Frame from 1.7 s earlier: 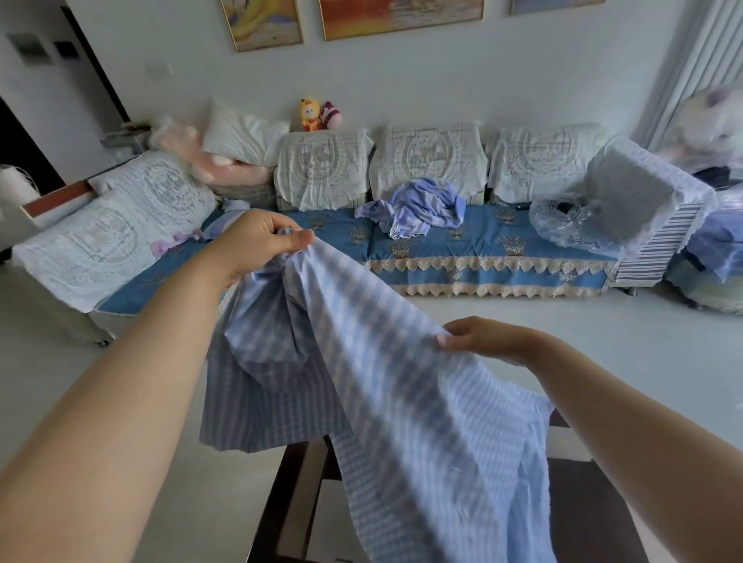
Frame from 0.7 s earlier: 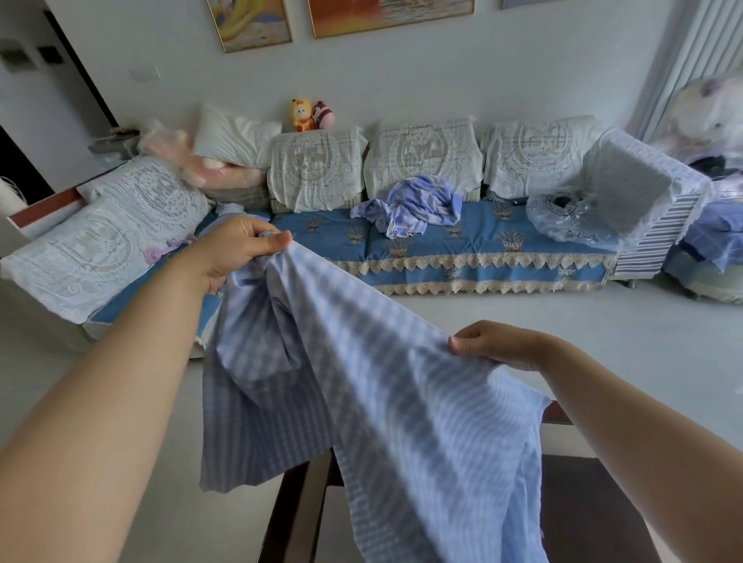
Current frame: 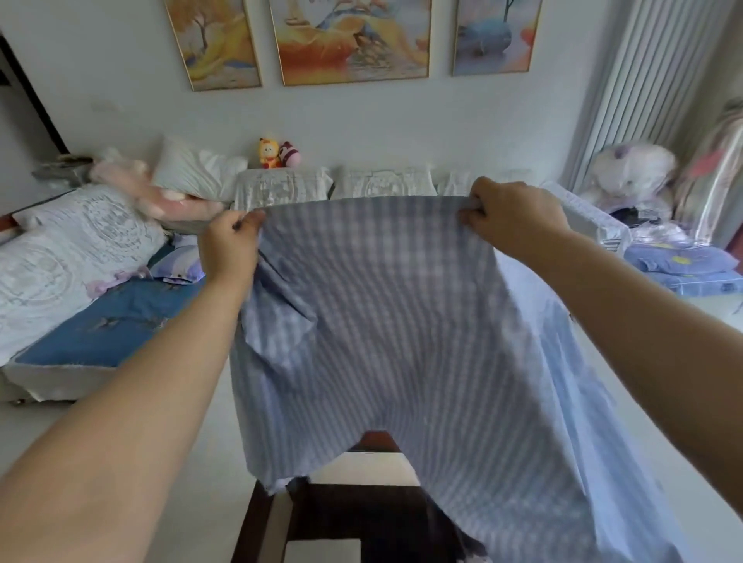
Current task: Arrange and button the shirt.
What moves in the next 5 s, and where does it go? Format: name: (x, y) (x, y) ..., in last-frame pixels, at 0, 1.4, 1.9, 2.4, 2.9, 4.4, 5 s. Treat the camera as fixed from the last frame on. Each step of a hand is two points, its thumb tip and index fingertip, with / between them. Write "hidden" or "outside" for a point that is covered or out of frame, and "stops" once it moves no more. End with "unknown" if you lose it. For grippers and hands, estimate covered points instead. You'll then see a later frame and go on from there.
light blue checked shirt: (412, 354) (426, 379) (443, 412) (455, 438) (461, 452) (447, 456) (414, 416)
left hand: (260, 206)/(253, 234) (305, 227)/(295, 247) (431, 283)/(442, 264) (473, 326)/(464, 317) (479, 345)/(451, 346) (457, 364)/(438, 364) (413, 289)/(414, 295)
right hand: (466, 204)/(482, 199) (510, 274)/(517, 296) (452, 280)/(457, 292) (456, 303)/(475, 319) (493, 362)/(492, 362) (459, 376)/(460, 334) (496, 385)/(512, 394)

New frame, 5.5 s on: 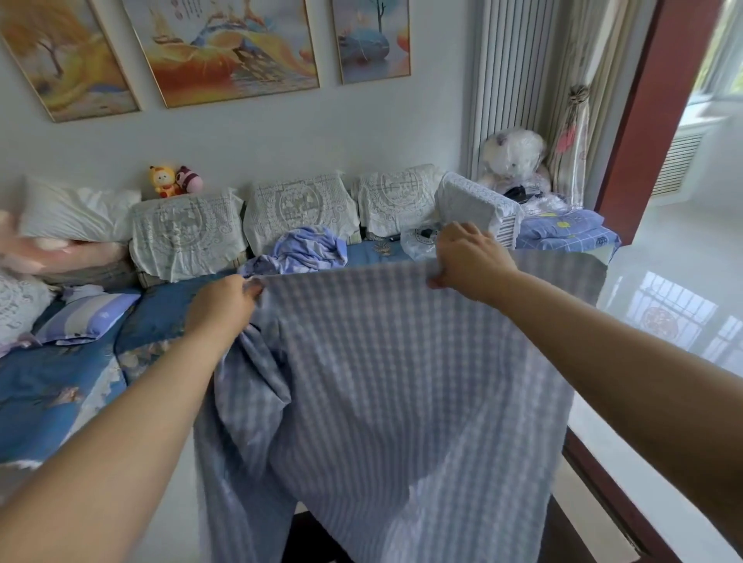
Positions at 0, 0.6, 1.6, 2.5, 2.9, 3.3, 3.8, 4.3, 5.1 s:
light blue checked shirt: (377, 406) (385, 413) (401, 419) (410, 466) (416, 470) (406, 443) (408, 391) (398, 386) (388, 428)
left hand: (257, 277)/(242, 303) (278, 282)/(266, 304) (328, 302)/(322, 317) (421, 338)/(395, 347) (418, 347)/(412, 328) (382, 285)/(376, 301) (278, 253)/(285, 264) (271, 242)/(277, 247) (235, 279)/(239, 286)
right hand: (427, 280)/(441, 263) (465, 306)/(488, 310) (487, 302)/(492, 313) (429, 337)/(419, 337) (415, 335)/(433, 347) (429, 393)/(438, 395) (488, 341)/(488, 334) (489, 338)/(507, 341) (511, 403)/(520, 415)

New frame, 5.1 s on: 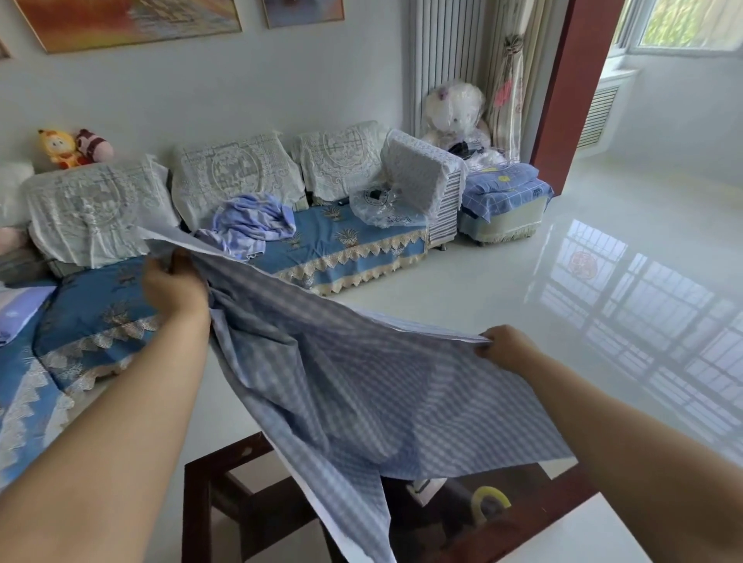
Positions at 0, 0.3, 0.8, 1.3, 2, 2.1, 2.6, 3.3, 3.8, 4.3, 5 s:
light blue checked shirt: (366, 389) (367, 380) (415, 415) (445, 408) (443, 353) (441, 374) (422, 414) (418, 433) (413, 442) (420, 442) (411, 422)
left hand: (176, 251)/(181, 260) (201, 249)/(201, 257) (355, 254)/(356, 264) (408, 277)/(406, 282) (307, 193)/(281, 205) (317, 207)/(296, 222) (396, 245)/(386, 258) (402, 288)/(405, 292) (390, 299)/(398, 314) (400, 309)/(404, 316) (366, 312)/(380, 331)
right hand: (479, 349)/(487, 359) (496, 353)/(501, 359) (369, 270)/(381, 241) (428, 241)/(457, 265) (503, 205)/(504, 226) (471, 246)/(475, 267) (411, 276)/(416, 301) (405, 287)/(408, 311) (395, 296)/(393, 310) (395, 290)/(400, 323) (401, 293)/(373, 299)

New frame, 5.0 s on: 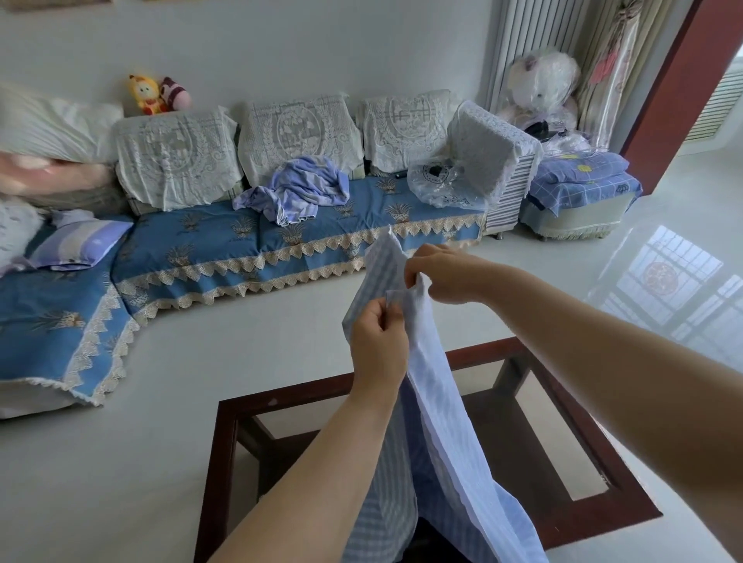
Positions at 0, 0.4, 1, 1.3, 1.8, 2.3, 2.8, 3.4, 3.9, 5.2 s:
light blue checked shirt: (424, 418) (402, 409) (360, 349) (348, 316) (340, 320) (317, 343) (314, 346) (285, 341) (346, 307) (383, 356)
left hand: (395, 296)/(406, 319) (366, 284)/(377, 296) (286, 160)/(300, 165) (274, 110)/(289, 126) (238, 93)/(255, 98) (219, 128)/(236, 139) (210, 160)/(226, 163) (163, 149)/(179, 160) (179, 158)/(197, 151) (417, 230)/(365, 221)
right hand: (437, 282)/(406, 283) (401, 270)/(357, 269) (392, 230)/(377, 182) (398, 206)/(414, 186) (408, 246)/(419, 236) (421, 296)/(429, 285) (431, 270)/(446, 271) (398, 260)/(411, 256) (437, 181)/(434, 168) (507, 243)/(544, 196)

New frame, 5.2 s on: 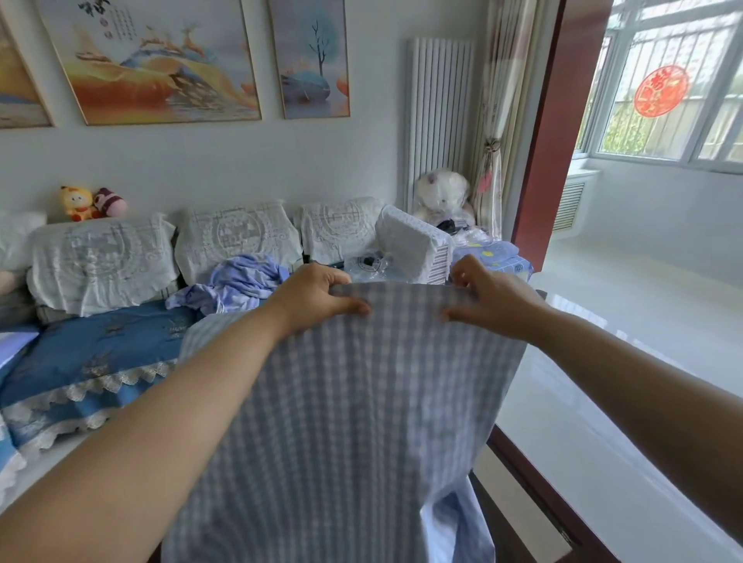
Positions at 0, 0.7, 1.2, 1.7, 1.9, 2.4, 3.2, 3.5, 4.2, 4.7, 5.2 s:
light blue checked shirt: (354, 418) (349, 426) (351, 425) (374, 394) (391, 397) (353, 381) (419, 431) (428, 437) (427, 426) (432, 451) (406, 434)
left hand: (372, 309)/(330, 306) (366, 306)/(327, 310) (322, 299)/(300, 296) (348, 263)/(320, 263) (346, 267)/(327, 267) (328, 219)/(298, 230) (434, 270)/(413, 290) (416, 226)/(404, 251) (377, 233)/(372, 257) (356, 264)/(362, 272) (260, 283)/(267, 291)
right hand: (438, 314)/(456, 279) (420, 358)/(430, 331) (432, 340)/(464, 335) (506, 225)/(508, 185) (525, 229)/(522, 230) (518, 208)/(519, 214) (445, 284)/(458, 278) (471, 435)/(484, 433) (519, 489)/(543, 454) (509, 499)/(506, 475) (559, 418)/(554, 444)

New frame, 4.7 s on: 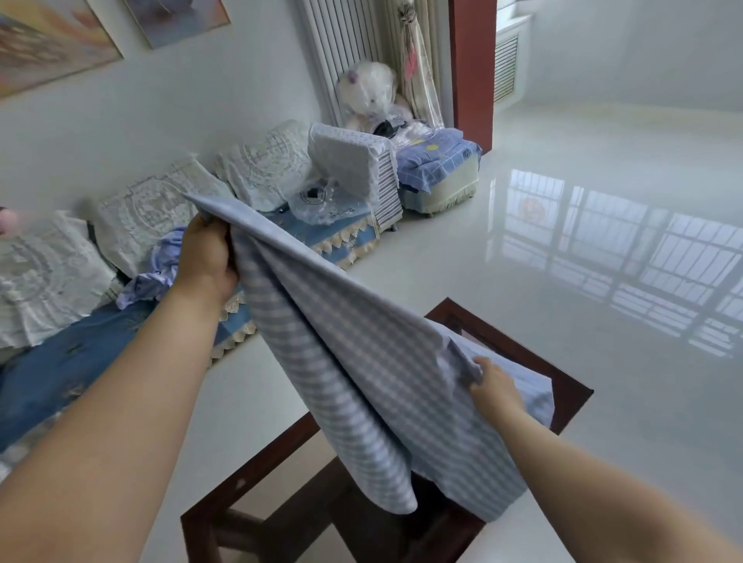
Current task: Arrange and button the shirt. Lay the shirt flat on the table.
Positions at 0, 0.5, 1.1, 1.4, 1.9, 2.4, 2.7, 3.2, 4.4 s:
light blue checked shirt: (389, 371) (360, 364) (350, 367) (346, 398) (352, 410) (405, 359) (437, 321) (521, 230) (426, 381)
left hand: (236, 206)/(244, 213) (140, 263)/(157, 269) (244, 241)/(257, 256) (289, 269)/(301, 274) (303, 324)/(317, 303) (339, 351)/(319, 360) (353, 273)/(337, 282) (444, 137)/(447, 139) (330, 393)/(334, 403)
right hand: (478, 384)/(472, 363) (508, 298)/(508, 322) (347, 334)/(384, 276) (273, 292)/(288, 256) (319, 272)/(349, 283) (447, 180)/(479, 198) (532, 174)/(540, 187) (661, 81)/(666, 92) (457, 458)/(471, 478)

